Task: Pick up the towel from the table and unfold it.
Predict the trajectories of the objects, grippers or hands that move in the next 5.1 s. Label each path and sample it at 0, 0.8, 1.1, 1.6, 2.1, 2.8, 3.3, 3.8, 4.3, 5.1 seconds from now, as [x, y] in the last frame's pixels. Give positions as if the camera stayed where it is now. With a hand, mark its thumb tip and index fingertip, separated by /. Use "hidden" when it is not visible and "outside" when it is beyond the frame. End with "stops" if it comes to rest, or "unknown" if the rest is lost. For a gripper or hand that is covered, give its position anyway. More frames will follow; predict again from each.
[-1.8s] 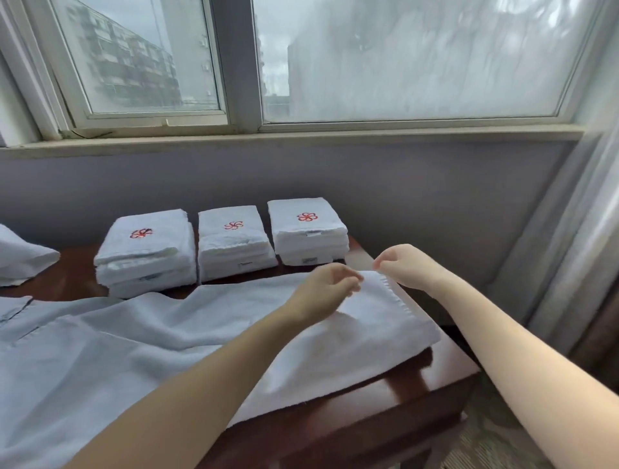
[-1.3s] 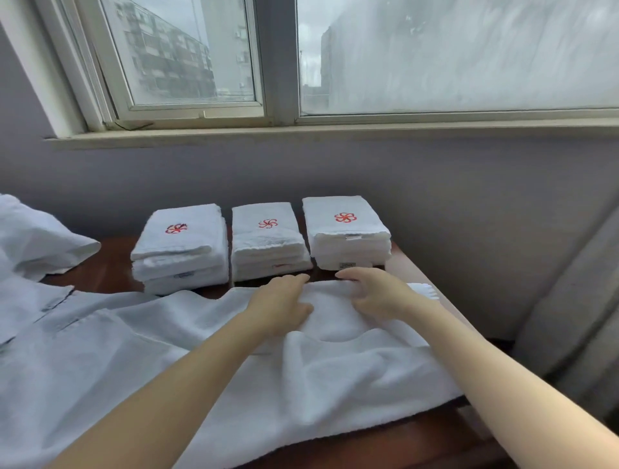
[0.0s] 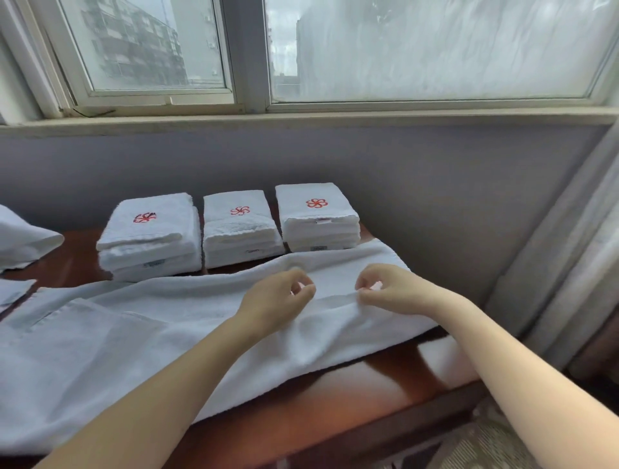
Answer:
white towel with red flower logo: [203, 338] [178, 403] [203, 354] [223, 349] [207, 358] [207, 358] [196, 354] [176, 359] [141, 395] [174, 365]
left hand: [311, 285]/[312, 289] [302, 302]/[290, 316] [297, 304]/[285, 310] [301, 309]/[289, 314] [272, 290]/[270, 301] [55, 344]/[35, 326] [47, 335]/[36, 338] outside outside outside
right hand: [360, 294]/[360, 300] [432, 281]/[418, 291] [403, 289]/[388, 283] [357, 306]/[358, 281] [321, 295]/[315, 276] [119, 321]/[138, 320] [133, 333]/[148, 342] [125, 312]/[131, 322] [49, 337]/[71, 344] [95, 339]/[87, 344]

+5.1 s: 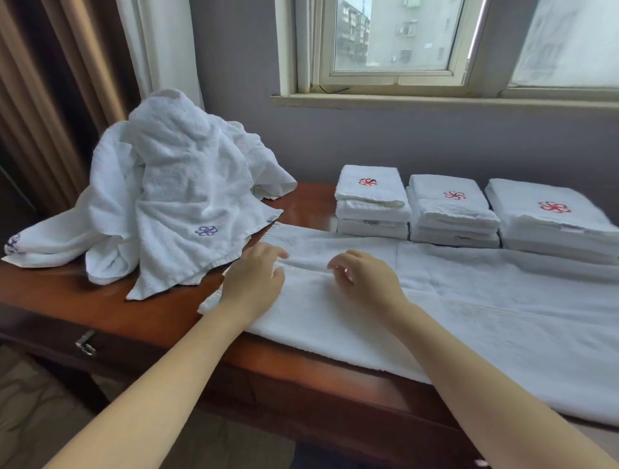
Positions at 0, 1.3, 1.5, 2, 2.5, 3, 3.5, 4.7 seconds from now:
white towel with red flower logo: [430, 309] [410, 315] [406, 320] [400, 317] [427, 312] [451, 352] [456, 365] [437, 300]
left hand: [276, 265]/[284, 250] [335, 231]/[330, 240] [328, 239]/[332, 229] [333, 238]/[332, 237] [319, 228]/[321, 226] [296, 294]/[289, 292] [303, 330]/[296, 335] [303, 274]/[292, 258]
right hand: [341, 265]/[331, 267] [438, 245]/[441, 261] [436, 248]/[430, 249] [440, 250]/[438, 251] [462, 251]/[448, 244] [468, 323]/[455, 316] [441, 349]/[439, 356] [362, 290]/[351, 270]

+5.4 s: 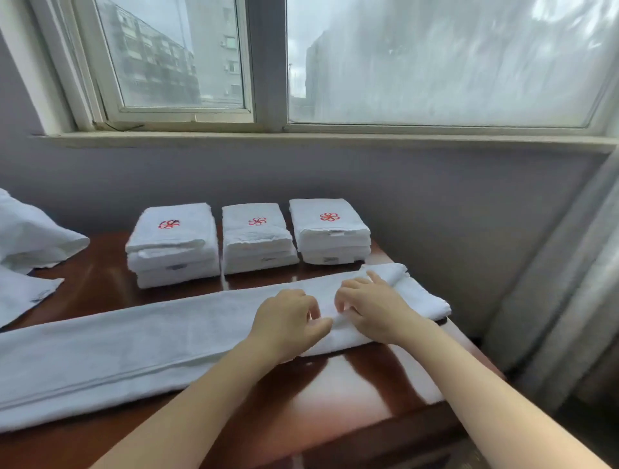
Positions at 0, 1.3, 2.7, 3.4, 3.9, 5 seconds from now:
white towel with red flower logo: [208, 338] [277, 319] [149, 346] [133, 346] [130, 345] [136, 346]
left hand: [328, 317]/[315, 321] [390, 320]/[399, 292] [207, 308]/[209, 307] [238, 302]/[219, 273] [199, 280]/[183, 300] [188, 287]/[182, 296]
right hand: [349, 303]/[342, 311] [407, 289]/[417, 281] [255, 296]/[254, 282] [260, 297]/[267, 273] [265, 286]/[264, 281] [258, 290]/[267, 273]

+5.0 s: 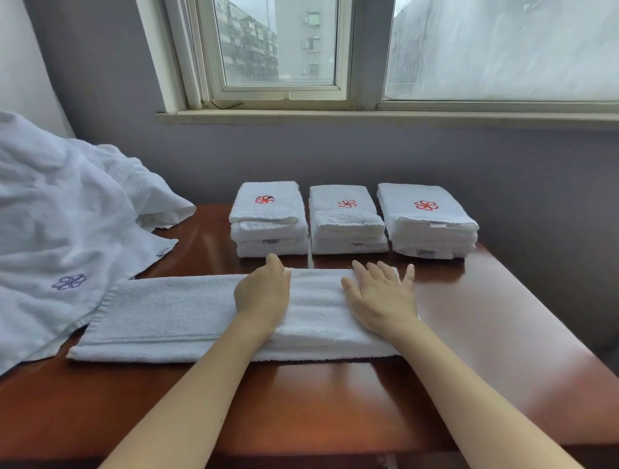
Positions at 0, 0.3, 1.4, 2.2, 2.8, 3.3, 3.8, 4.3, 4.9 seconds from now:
white towel with red flower logo: [256, 315] [257, 320] [257, 320] [304, 325] [321, 329] [371, 315] [392, 317] [385, 316] [354, 324]
left hand: [283, 262]/[276, 271] [303, 266]/[304, 246] [186, 303]/[173, 280] [187, 285]/[164, 275] [236, 257]/[227, 213] [371, 214]/[370, 219] [381, 254]/[385, 248] [385, 301]/[376, 268] [349, 293]/[336, 273]
right hand: [349, 275]/[356, 258] [340, 283]/[349, 259] [239, 305]/[246, 280] [272, 308]/[276, 278] [271, 298]/[277, 270] [380, 213]/[356, 226] [427, 280]/[421, 271] [401, 276]/[388, 261] [393, 292]/[398, 274]

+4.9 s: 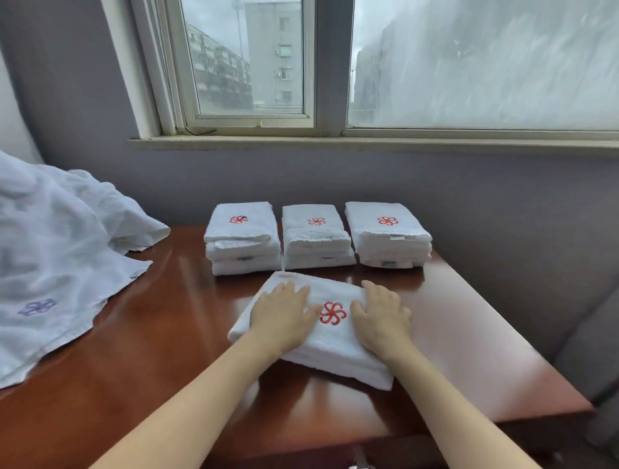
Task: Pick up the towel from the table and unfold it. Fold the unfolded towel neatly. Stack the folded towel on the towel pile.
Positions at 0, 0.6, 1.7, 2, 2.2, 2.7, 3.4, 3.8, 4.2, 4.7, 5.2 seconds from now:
white towel with red flower logo: [319, 327] [277, 346] [279, 344] [261, 288] [248, 244] [234, 174] [242, 215] stops
white towel with purple flower logo: [39, 261] [39, 261] [39, 261] [39, 261] [39, 261] [39, 261] [39, 261] [39, 261] [39, 261] [24, 264] [28, 261]
left hand: [318, 302]/[307, 286] [254, 319]/[220, 293] [232, 380]/[237, 302] [210, 338]/[218, 255] [197, 291]/[208, 209] [199, 198]/[207, 145] [212, 227]/[216, 208] [218, 229]/[212, 205] [141, 302]/[142, 256] [16, 361]/[14, 355] [19, 361]/[16, 354]
right hand: [359, 300]/[363, 283] [316, 335]/[321, 296] [322, 356]/[304, 292] [318, 319]/[298, 241] [307, 278]/[286, 203] [274, 195]/[263, 143] [275, 225]/[265, 205] [271, 216]/[263, 203] [188, 271]/[161, 249] [67, 353]/[42, 324] [71, 349]/[51, 325]

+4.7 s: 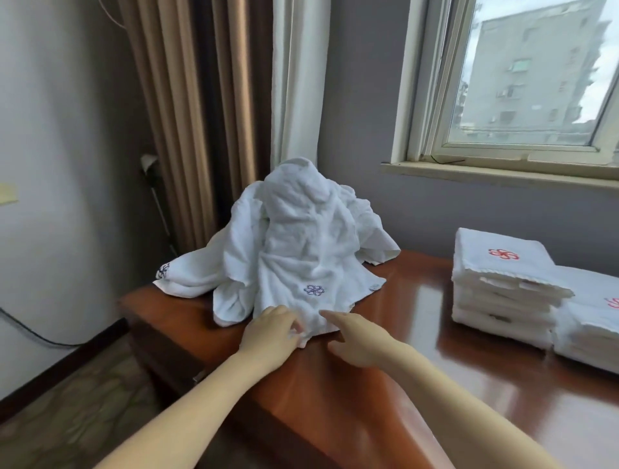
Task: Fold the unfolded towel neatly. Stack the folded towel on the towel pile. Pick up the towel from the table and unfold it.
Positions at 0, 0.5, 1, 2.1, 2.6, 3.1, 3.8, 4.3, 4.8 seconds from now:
white towel with purple flower logo: [305, 251] [307, 250] [307, 253] [450, 376] [532, 430] [524, 450] [593, 467] [563, 445] [543, 430]
left hand: [304, 330]/[302, 323] [304, 330]/[301, 323] [300, 323]/[296, 322] outside outside outside outside outside outside
right hand: [334, 342]/[320, 308] [334, 337]/[322, 310] [321, 326]/[315, 310] outside outside outside outside outside outside

